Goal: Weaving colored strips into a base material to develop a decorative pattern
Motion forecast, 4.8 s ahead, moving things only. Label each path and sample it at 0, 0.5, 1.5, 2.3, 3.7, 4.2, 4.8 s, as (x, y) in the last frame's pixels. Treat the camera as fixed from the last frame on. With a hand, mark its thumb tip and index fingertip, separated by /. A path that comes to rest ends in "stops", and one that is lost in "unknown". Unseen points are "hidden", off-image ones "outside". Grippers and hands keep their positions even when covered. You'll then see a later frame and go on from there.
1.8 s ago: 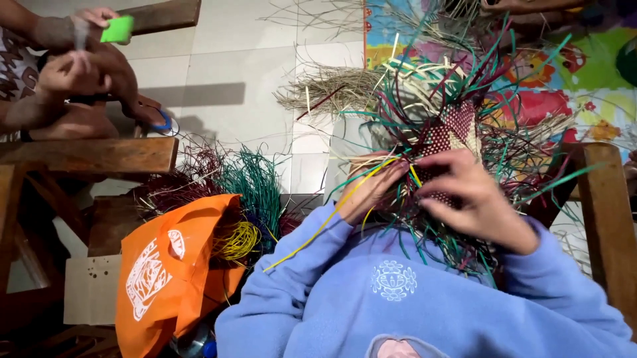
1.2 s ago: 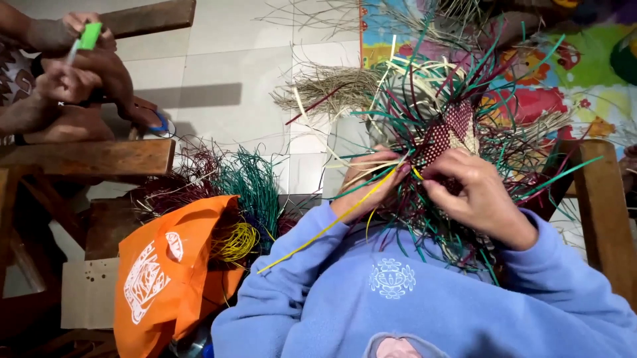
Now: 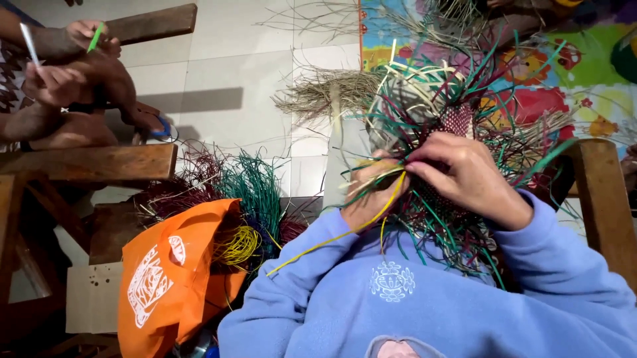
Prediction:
maroon star-patterned weaving with loose colored strips: (445, 154) (445, 154) (444, 155) (447, 156) (477, 160) (498, 168) (503, 158)
left hand: (412, 176)/(408, 172) (411, 176)/(410, 168) (410, 172)/(405, 167) (407, 181)/(408, 174) (417, 173)/(412, 183) (439, 178)/(439, 183) (425, 174)/(421, 185)
right hand: (411, 167)/(410, 163) (420, 170)/(421, 167) (425, 230)/(427, 228) (417, 181)/(415, 172) (393, 220)/(400, 223) (392, 232)/(396, 235) (475, 186)/(471, 181)

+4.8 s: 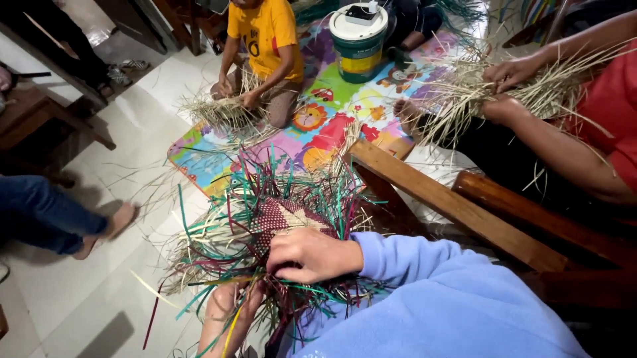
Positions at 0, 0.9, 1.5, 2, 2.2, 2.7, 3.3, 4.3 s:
maroon star-patterned weaving with loose colored strips: (284, 232) (283, 231) (281, 231) (280, 231) (273, 226) (252, 215) (256, 216) (274, 253)
left hand: (256, 283)/(263, 290) (252, 289)/(260, 279) (264, 285)/(265, 285) (261, 282)/(261, 282) (254, 274)/(254, 272) (240, 252)/(237, 247) (255, 253)/(259, 246) (282, 291)/(281, 288)
right hand: (275, 272)/(270, 271) (276, 275)/(271, 271) (276, 274)/(270, 270) (274, 275)/(266, 270) (266, 269)/(258, 261) (246, 247)/(235, 239) (256, 248)/(241, 233) (265, 301)/(263, 301)

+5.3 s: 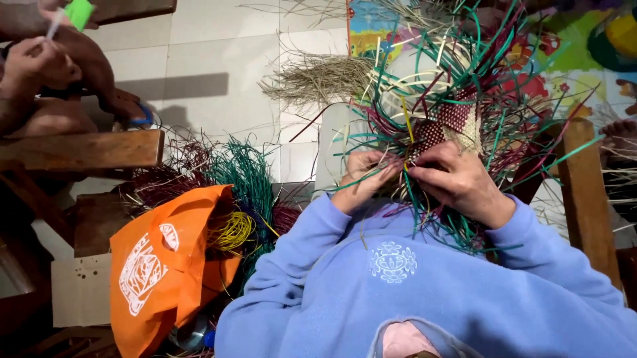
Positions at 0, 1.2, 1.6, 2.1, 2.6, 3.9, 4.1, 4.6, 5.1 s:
maroon star-patterned weaving with loose colored strips: (443, 137) (447, 133) (446, 131) (446, 131) (452, 125) (455, 126) (450, 124) (453, 137) (445, 139)
left hand: (395, 168)/(398, 164) (408, 164)/(406, 160) (411, 160)/(405, 158) (410, 162)/(406, 162) (413, 160)/(408, 161) (411, 148)/(399, 147) (412, 149)/(404, 148) (409, 156)/(399, 150) (406, 155)/(386, 148)
right hand: (419, 176)/(413, 174) (411, 169)/(410, 161) (421, 177)/(418, 172) (415, 152)/(413, 149) (414, 154)/(412, 145) (398, 183)/(412, 175) (406, 176)/(427, 177) (412, 183)/(431, 194) (405, 185)/(426, 195)

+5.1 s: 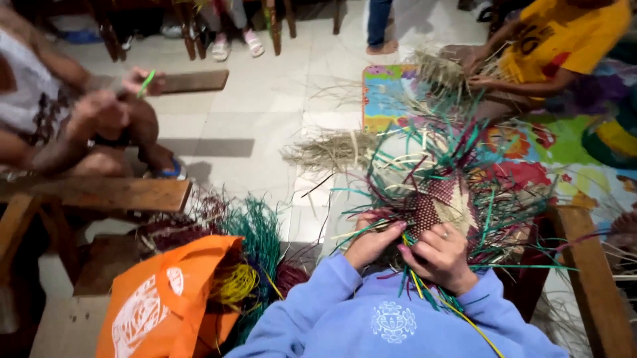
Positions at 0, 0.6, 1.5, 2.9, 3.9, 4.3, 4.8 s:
maroon star-patterned weaving with loose colored strips: (440, 209) (433, 205) (426, 195) (434, 205) stops
left hand: (406, 221)/(389, 214) (405, 215)/(398, 211) (407, 210)/(388, 223) (399, 208)/(402, 215) (409, 221)/(405, 218) (403, 219)/(399, 213) (405, 226)/(401, 221)
right hand: (402, 245)/(422, 257) (396, 244)/(413, 254) (406, 221)/(414, 218) (405, 241)/(408, 234) stops

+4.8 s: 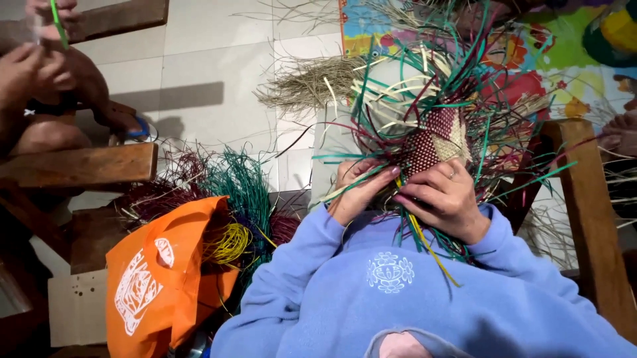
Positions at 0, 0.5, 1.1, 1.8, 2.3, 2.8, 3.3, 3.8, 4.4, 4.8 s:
maroon star-patterned weaving with loose colored strips: (434, 144) (441, 147) (454, 133) (439, 141) (421, 151) (423, 151) (417, 144) stops
left hand: (397, 174)/(391, 169) (374, 170)/(383, 166) (385, 172)/(380, 176) (405, 162)/(397, 153) (379, 172)/(377, 168) (385, 170)/(376, 171) (377, 169)/(373, 167) (378, 173)/(367, 183) (384, 170)/(383, 164) (381, 168)/(380, 167)
right hand: (398, 193)/(401, 190) (439, 172)/(430, 162) (420, 165)/(414, 153) (430, 161)/(431, 155) (353, 207)/(346, 203) (351, 211)/(344, 207) (396, 173)/(393, 165) (382, 165)/(384, 160) (392, 178)/(385, 178) (383, 162)/(385, 159)

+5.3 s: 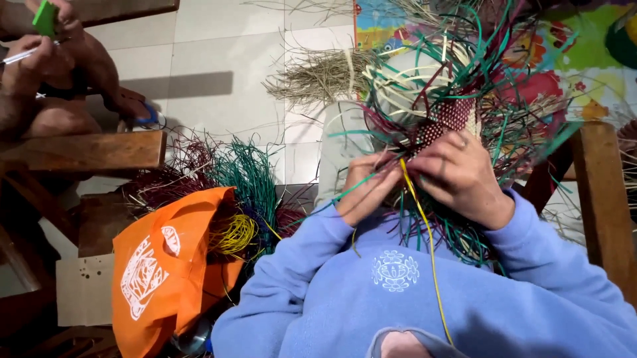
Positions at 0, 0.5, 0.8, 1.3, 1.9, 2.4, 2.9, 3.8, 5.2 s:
maroon star-patterned weaving with loose colored strips: (442, 137) (446, 139) (443, 137) (443, 138) (443, 139) (444, 139) (450, 153) (442, 144) (442, 137)
left hand: (402, 170)/(403, 162) (410, 171)/(406, 162) (404, 172)/(402, 164) (409, 157)/(405, 154) (408, 163)/(403, 157) (406, 163)/(400, 156) (402, 189)/(403, 162) (392, 163)/(391, 161) (405, 164)/(403, 160)
right hand: (412, 172)/(411, 165) (414, 158)/(409, 159) (413, 161)/(415, 157) (419, 187)/(420, 185) (413, 164)/(409, 157) (418, 167)/(414, 163) (388, 220)/(381, 218) (430, 168)/(423, 152) (414, 170)/(409, 168)

